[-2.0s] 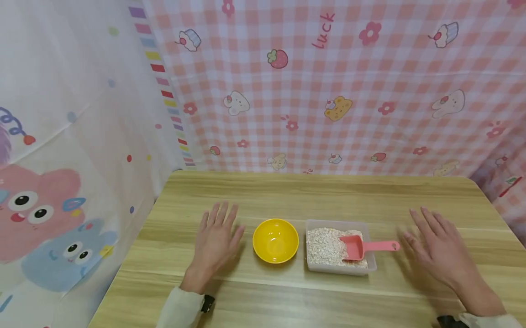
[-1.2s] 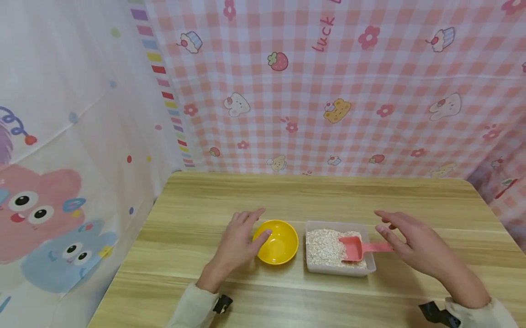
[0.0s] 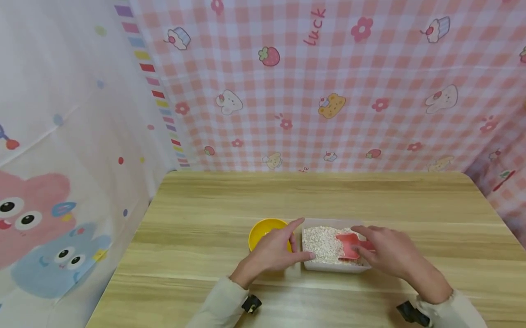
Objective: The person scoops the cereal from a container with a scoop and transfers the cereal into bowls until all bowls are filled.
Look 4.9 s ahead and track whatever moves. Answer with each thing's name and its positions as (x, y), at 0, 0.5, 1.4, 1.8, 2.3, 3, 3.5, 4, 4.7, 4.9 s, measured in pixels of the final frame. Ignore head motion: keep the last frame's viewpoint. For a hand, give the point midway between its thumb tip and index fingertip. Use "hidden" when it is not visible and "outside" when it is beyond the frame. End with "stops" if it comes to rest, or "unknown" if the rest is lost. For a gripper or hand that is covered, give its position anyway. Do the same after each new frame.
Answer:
left hand: (306, 233) (307, 234) (307, 235) (307, 235) (307, 235) (306, 235) (306, 235) (295, 230) (259, 226) (259, 231)

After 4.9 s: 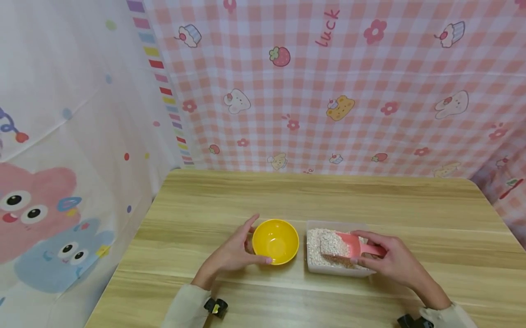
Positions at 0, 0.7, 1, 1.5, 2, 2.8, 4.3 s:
pink plastic scoop: (354, 246) (354, 245) (354, 246) (353, 244) (350, 242) (349, 232) (311, 229)
left hand: (264, 232) (272, 235) (274, 235) (278, 236) stops
right hand: (347, 243) (347, 243) (347, 243) (345, 241) (344, 239) (343, 231) (308, 226)

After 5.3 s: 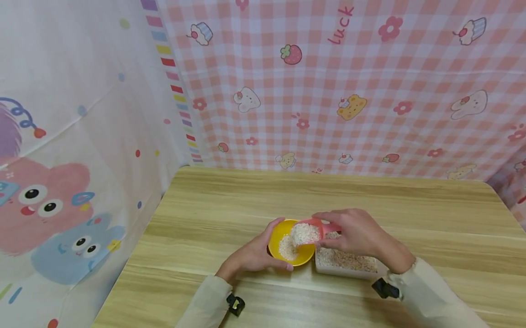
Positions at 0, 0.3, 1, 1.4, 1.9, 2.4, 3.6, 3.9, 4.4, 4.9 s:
pink plastic scoop: (316, 231) (315, 230) (313, 229) (313, 230) (312, 233) (333, 229) (372, 242) (369, 242) (367, 243) (366, 246)
left hand: (287, 236) (287, 236) (287, 236) (287, 236) (287, 236) (286, 236) (287, 236) (287, 234) (308, 236) (317, 238)
right hand: (311, 228) (310, 228) (307, 227) (305, 231) (307, 231) (330, 228) (364, 240) (363, 240) stops

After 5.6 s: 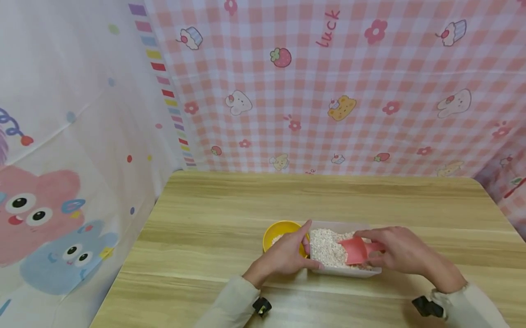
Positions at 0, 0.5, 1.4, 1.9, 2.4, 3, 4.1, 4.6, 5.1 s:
pink plastic scoop: (359, 250) (356, 249) (350, 249) (351, 248) (352, 247) (354, 244) (353, 241) stops
right hand: (353, 245) (347, 246) (340, 246) (346, 245) (347, 244) (349, 242) (349, 238) stops

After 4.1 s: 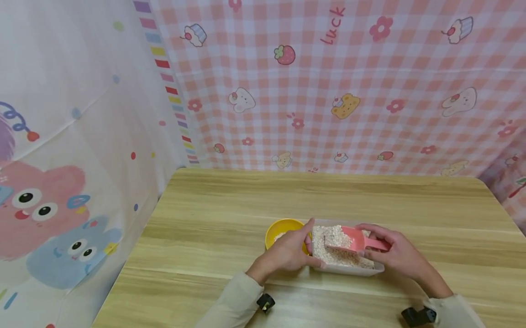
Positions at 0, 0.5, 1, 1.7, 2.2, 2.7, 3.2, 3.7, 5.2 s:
pink plastic scoop: (356, 240) (356, 238) (355, 238) (356, 238) (356, 239) (357, 238) (357, 233) (353, 228) (324, 225)
left hand: (316, 236) (313, 235) (287, 227) (276, 230) (280, 234) stops
right hand: (352, 236) (352, 236) (353, 235) (352, 235) (353, 235) (353, 236) (355, 230) (350, 225) (321, 225)

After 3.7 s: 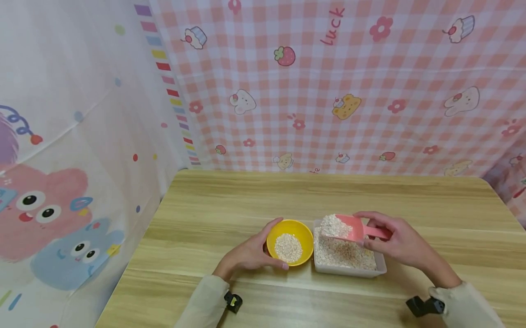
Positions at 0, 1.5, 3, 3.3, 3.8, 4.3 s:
pink plastic scoop: (354, 229) (325, 226) (320, 227) stops
right hand: (351, 226) (322, 226) (318, 224) stops

